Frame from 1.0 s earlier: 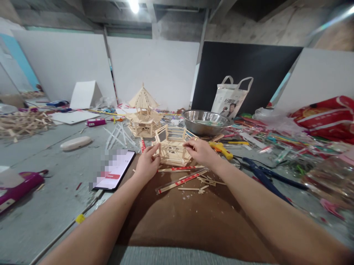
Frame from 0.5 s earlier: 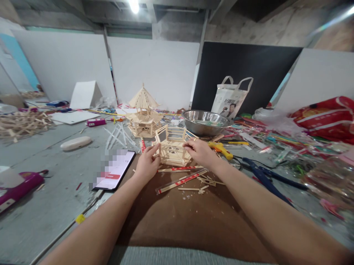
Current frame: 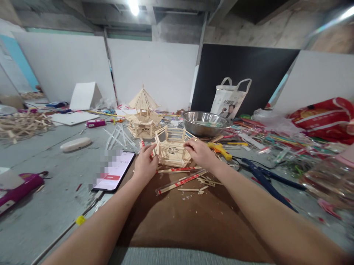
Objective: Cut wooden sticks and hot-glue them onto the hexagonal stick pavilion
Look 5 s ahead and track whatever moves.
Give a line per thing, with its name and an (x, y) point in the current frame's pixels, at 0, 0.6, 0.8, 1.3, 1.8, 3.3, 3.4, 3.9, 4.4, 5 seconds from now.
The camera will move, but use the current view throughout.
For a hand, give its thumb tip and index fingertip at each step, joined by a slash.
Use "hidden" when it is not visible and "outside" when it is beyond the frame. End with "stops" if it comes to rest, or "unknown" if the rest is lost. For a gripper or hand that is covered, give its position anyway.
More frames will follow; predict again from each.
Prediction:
dark blue cutting shears: (262, 175) (262, 175) (262, 175) (262, 175) (263, 178) (230, 160) (224, 161) (199, 169) (196, 173) (195, 174)
thin wooden stick: (172, 144) (179, 155) (181, 158) (188, 168) (190, 169) (192, 167) (189, 163) (188, 165) (191, 166) (192, 166)
left hand: (156, 154)/(156, 144) (188, 172)/(186, 173) (192, 173)/(187, 174) (187, 170)/(185, 176) (188, 170)/(185, 178) (193, 170)/(191, 178) (189, 167)/(188, 175) (189, 168)/(187, 176) (189, 170)/(187, 179) (190, 170)/(188, 179)
right hand: (187, 147)/(184, 148) (198, 171)/(194, 170) (201, 173)/(197, 169) (227, 148)/(225, 149) (250, 159)/(257, 165) (222, 176)/(214, 165) (219, 177)/(215, 161) (211, 187)/(204, 167) (208, 190)/(202, 170) (209, 191)/(202, 173)

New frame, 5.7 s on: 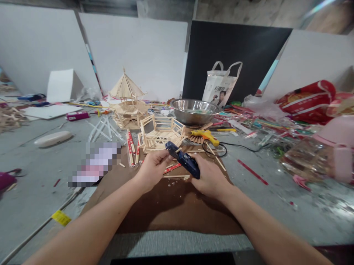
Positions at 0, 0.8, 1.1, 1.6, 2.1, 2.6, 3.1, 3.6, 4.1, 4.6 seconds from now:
dark blue cutting shears: (184, 160) (184, 159) (185, 160) (189, 164) (200, 180) (201, 179) (201, 180) (201, 179) (241, 153) (248, 152)
thin wooden stick: (176, 151) (175, 151) (177, 153) (177, 157) (182, 165) (182, 164) (183, 164) (182, 165) (165, 164) (167, 163)
left hand: (176, 156)/(180, 159) (173, 156)/(174, 157) (178, 158)/(180, 163) (179, 159)/(177, 166) (184, 166)/(186, 172) (186, 166)/(186, 174) (186, 166)/(185, 173) (187, 165)/(184, 174) (174, 156)/(175, 159) (174, 156)/(172, 158)
right hand: (193, 176)/(188, 158) (193, 175)/(189, 163) (195, 177)/(188, 159) (199, 180)/(195, 173) (204, 192)/(204, 193) (203, 192)/(207, 196) (203, 193)/(207, 195) (202, 191)/(206, 193) (225, 156)/(232, 156) (237, 154)/(253, 154)

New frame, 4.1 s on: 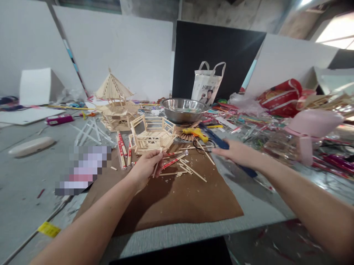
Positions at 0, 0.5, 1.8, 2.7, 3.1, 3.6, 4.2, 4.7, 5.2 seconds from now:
dark blue cutting shears: (226, 147) (233, 146) (228, 149) stops
yellow hot glue gun: (195, 132) (195, 132) (195, 132) (195, 132) (195, 132) (195, 132) (195, 132) (193, 131) (208, 116)
thin wooden stick: (157, 163) (159, 163) hidden (151, 143) (154, 153) hidden hidden (159, 151) (150, 144)
left hand: (166, 154)/(167, 157) (166, 155)/(164, 157) (163, 169)/(160, 171) (154, 146)/(154, 150) (157, 156)/(153, 162) (160, 164)/(155, 164) (159, 163)/(155, 165) (161, 154)/(159, 159) (154, 144)/(157, 145)
right hand: (213, 151)/(219, 151) (224, 148)/(238, 148) (195, 161)/(194, 163) (191, 157)/(191, 158) (186, 169)/(184, 170) (187, 163)/(186, 163) (191, 155)/(188, 156) (198, 134)/(201, 135) (208, 126)/(207, 124)

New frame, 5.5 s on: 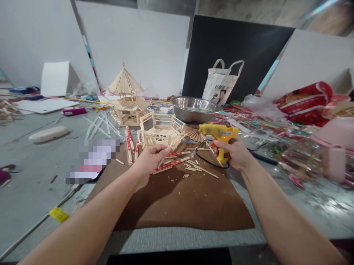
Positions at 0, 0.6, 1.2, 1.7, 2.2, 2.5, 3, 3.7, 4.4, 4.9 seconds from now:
yellow hot glue gun: (220, 135) (214, 146) (208, 152) (205, 155) (205, 155) (206, 153) (207, 152) (204, 158) (201, 161) (201, 161)
thin wooden stick: (168, 152) (171, 162) (171, 161) (171, 162) (171, 161) (171, 161) (172, 161) (167, 152) stops
left hand: (172, 149)/(172, 154) (177, 157)/(178, 161) (176, 156)/(177, 161) (176, 156)/(177, 161) (176, 156)/(177, 161) (176, 156)/(177, 161) (176, 156)/(177, 161) (169, 147)/(169, 150) stops
right hand: (215, 143)/(215, 143) (205, 152)/(204, 153) (201, 160)/(198, 155) (198, 164)/(192, 157) (199, 164)/(193, 158) (200, 162)/(195, 156) (200, 160)/(195, 154) (198, 168)/(192, 162) (195, 171)/(187, 161) (195, 172)/(187, 163)

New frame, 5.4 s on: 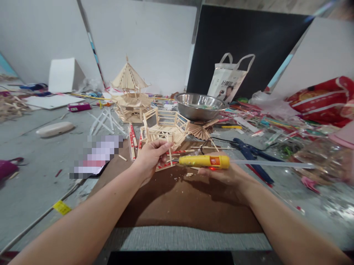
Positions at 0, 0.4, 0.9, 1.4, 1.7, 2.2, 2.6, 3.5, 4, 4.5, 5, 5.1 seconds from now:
yellow hot glue gun: (206, 161) (206, 161) (204, 165) (221, 126) (209, 126) (213, 131) stops
thin wooden stick: (169, 150) (169, 149) (168, 149) (167, 149) (167, 147) (167, 147) (168, 148) (179, 160) stops
short wooden stick piece: hidden hidden hidden hidden hidden hidden (172, 150) (183, 148) stops
left hand: (173, 143)/(171, 147) (172, 143)/(170, 146) (170, 142)/(169, 145) (169, 141)/(168, 144) (168, 140)/(170, 141) (169, 141)/(169, 143) (170, 140)/(169, 143) (182, 155)/(183, 158) stops
right hand: (200, 173)/(190, 163) (200, 174)/(195, 170) (202, 175)/(195, 168) (215, 125)/(217, 127) (205, 124)/(207, 126) (175, 157)/(174, 158) (175, 157)/(175, 160) (185, 148)/(185, 149) stops

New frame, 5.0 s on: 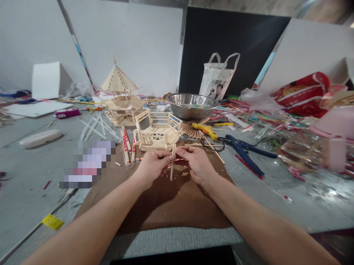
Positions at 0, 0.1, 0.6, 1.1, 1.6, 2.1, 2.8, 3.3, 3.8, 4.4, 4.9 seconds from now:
thin wooden stick: (173, 161) (173, 161) (166, 152) (164, 151) (164, 151) (162, 149) (162, 149) (160, 148) (162, 150) stops
short wooden stick piece: (175, 149) (175, 149) (167, 141) (163, 141) (161, 140) (159, 139) (159, 139) (157, 138) (159, 139) stops
short wooden stick piece: hidden hidden hidden hidden hidden hidden hidden (186, 161) (183, 159) (171, 157) (171, 158)
left hand: (176, 156)/(178, 159) (176, 156)/(178, 158) (169, 149)/(168, 152) (165, 145)/(164, 149) (164, 145)/(163, 149) (161, 143)/(161, 146) (162, 143)/(161, 147) (160, 142)/(159, 144) (162, 143)/(161, 147) stops
right hand: (176, 150)/(177, 151) (176, 149)/(177, 151) (191, 161)/(192, 164) (197, 156)/(196, 158) (195, 157)/(195, 158) (197, 162)/(196, 163) (194, 156)/(193, 157) (189, 162)/(188, 163) (185, 161)/(187, 164) (171, 159)/(173, 161) (173, 158)/(175, 160)

